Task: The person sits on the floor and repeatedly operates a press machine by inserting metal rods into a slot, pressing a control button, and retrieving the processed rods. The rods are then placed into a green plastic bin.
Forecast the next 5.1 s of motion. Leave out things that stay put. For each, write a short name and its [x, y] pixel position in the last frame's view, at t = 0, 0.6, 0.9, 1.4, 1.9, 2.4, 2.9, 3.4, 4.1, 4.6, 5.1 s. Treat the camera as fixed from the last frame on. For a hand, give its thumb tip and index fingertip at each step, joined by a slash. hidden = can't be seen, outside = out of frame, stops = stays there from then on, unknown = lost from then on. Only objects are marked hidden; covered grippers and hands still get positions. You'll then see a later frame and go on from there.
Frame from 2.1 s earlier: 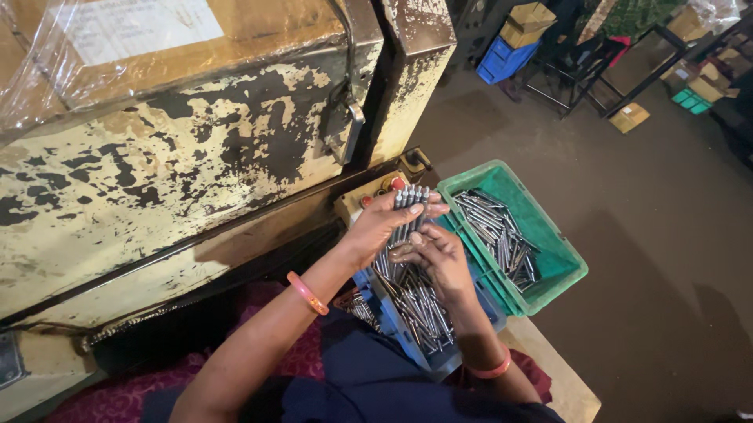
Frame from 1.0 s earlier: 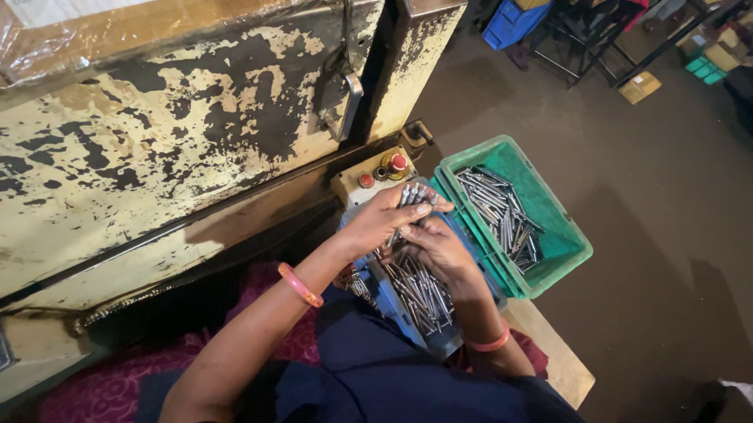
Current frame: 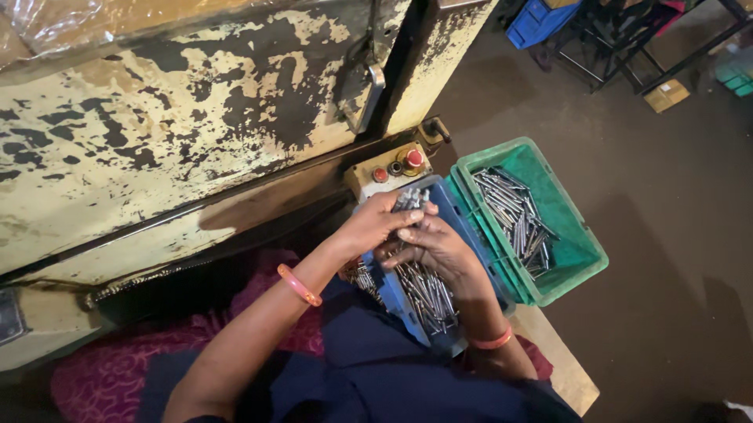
bundle of metal rods: [407, 209] [393, 196] [397, 198] [404, 213] [422, 195] [409, 209] [402, 216] [396, 214] stops
left hand: [418, 214]/[429, 210] [404, 191]/[415, 179] [410, 197]/[421, 187] [416, 208]/[428, 205] [378, 184]/[405, 182] [359, 186]/[388, 174] [352, 185]/[389, 175] [351, 183]/[386, 172] [352, 184]/[382, 173] [348, 183]/[385, 172] [342, 183]/[385, 172]
right hand: [403, 230]/[389, 227] [400, 224]/[384, 235] [397, 225]/[386, 216] [401, 231]/[392, 225] [415, 206]/[404, 201] [397, 214]/[393, 198] [398, 212]/[391, 192] [391, 209]/[385, 181] [394, 205]/[391, 175] [394, 207]/[387, 183] [394, 209]/[386, 185]

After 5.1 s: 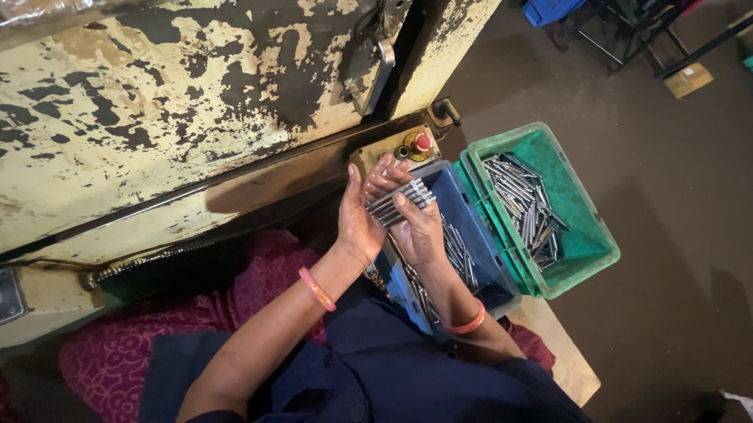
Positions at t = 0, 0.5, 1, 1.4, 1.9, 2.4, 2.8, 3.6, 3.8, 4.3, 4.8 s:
bundle of metal rods: [400, 202] [446, 186] [438, 190] [437, 192] [436, 191] [436, 194] [433, 197] [427, 201] [428, 201] [433, 201] [445, 196]
left hand: [347, 167]/[391, 157] [342, 176]/[382, 168] [341, 181]/[378, 174] [342, 182]/[378, 175] [342, 183]/[377, 178] [345, 184]/[381, 180] [354, 187]/[390, 183] [362, 190]/[404, 187] [366, 191]/[409, 186] [370, 192]/[412, 183] [359, 190]/[401, 187]
right hand: [400, 196]/[393, 171] [451, 179]/[446, 154] [442, 181]/[434, 160] [435, 183]/[432, 162] [433, 184]/[427, 163] [440, 189]/[433, 166] [434, 190]/[429, 166] [427, 194]/[424, 173] [427, 197]/[426, 176] [430, 199]/[432, 175] [450, 190]/[451, 165]

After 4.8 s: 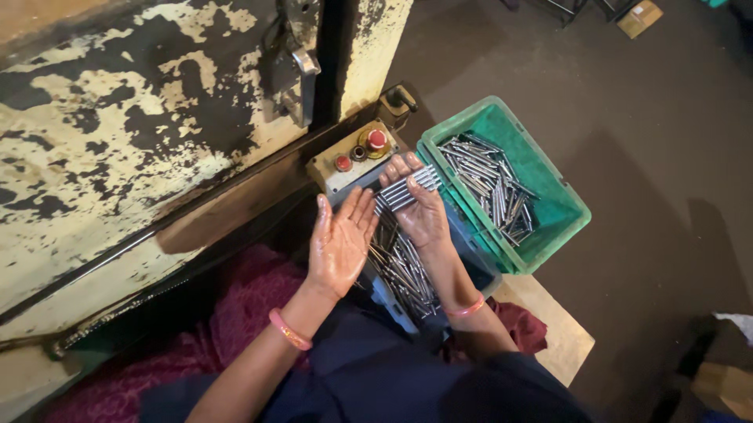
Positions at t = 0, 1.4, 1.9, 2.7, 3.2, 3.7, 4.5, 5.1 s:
bundle of metal rods: [409, 188] [428, 175] [431, 172] hidden hidden hidden hidden hidden
sliding machine door with peeling cream paint: [144, 120] [144, 120] [144, 120] [144, 120] [144, 120] [114, 134] [40, 158] outside
left hand: [319, 200]/[364, 187] [287, 190]/[336, 179] [282, 186]/[331, 176] [304, 122]/[297, 95] [316, 89]/[311, 80] [314, 72]/[329, 89] [257, 95]/[278, 122] [9, 232]/[79, 229]
right hand: [412, 182]/[410, 155] [424, 169]/[422, 144] [421, 167]/[420, 144] [461, 186]/[450, 172] [371, 251]/[371, 240] [374, 244]/[375, 236] [364, 194]/[367, 190] [368, 236]/[370, 218]

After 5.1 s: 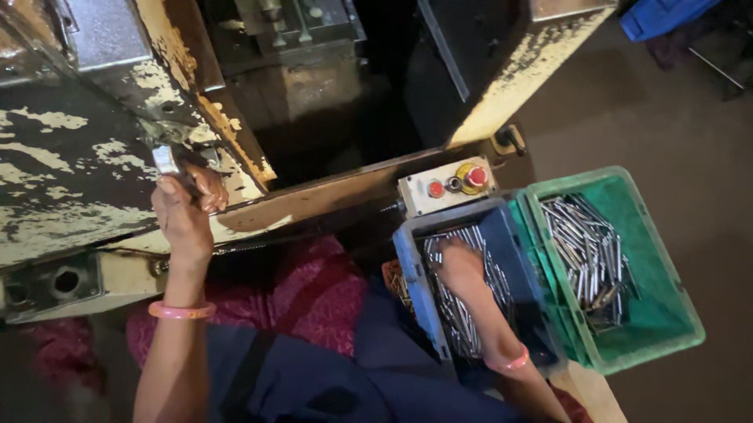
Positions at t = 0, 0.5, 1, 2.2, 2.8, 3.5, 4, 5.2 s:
sliding machine door with peeling cream paint: [77, 147] [75, 144] [76, 140] [200, 121] [257, 99] [185, 56] stops
left hand: [162, 182]/[206, 190] [152, 192]/[195, 198] [143, 205]/[189, 210] [395, 158]/[355, 132] [435, 154]/[427, 118] outside outside outside
right hand: [432, 267]/[440, 250] [434, 272]/[443, 260] [431, 277]/[437, 263] [441, 213]/[439, 188] [443, 208]/[447, 191] outside outside outside

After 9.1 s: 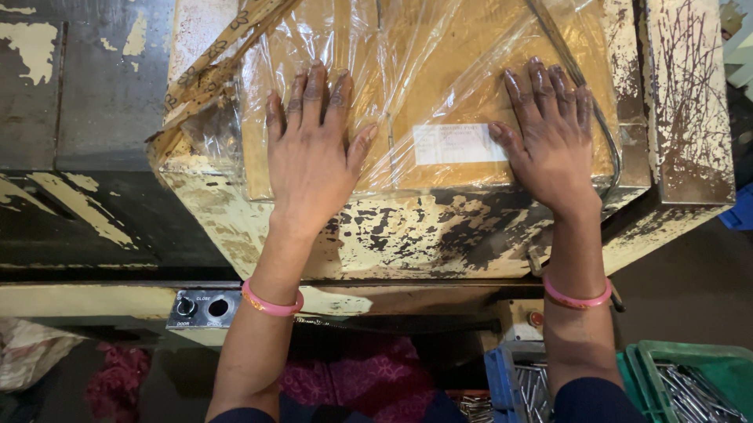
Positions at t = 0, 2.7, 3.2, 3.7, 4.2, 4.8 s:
sliding machine door with peeling cream paint: [399, 186] [399, 186] [399, 186] [434, 256] [445, 247] [429, 260]

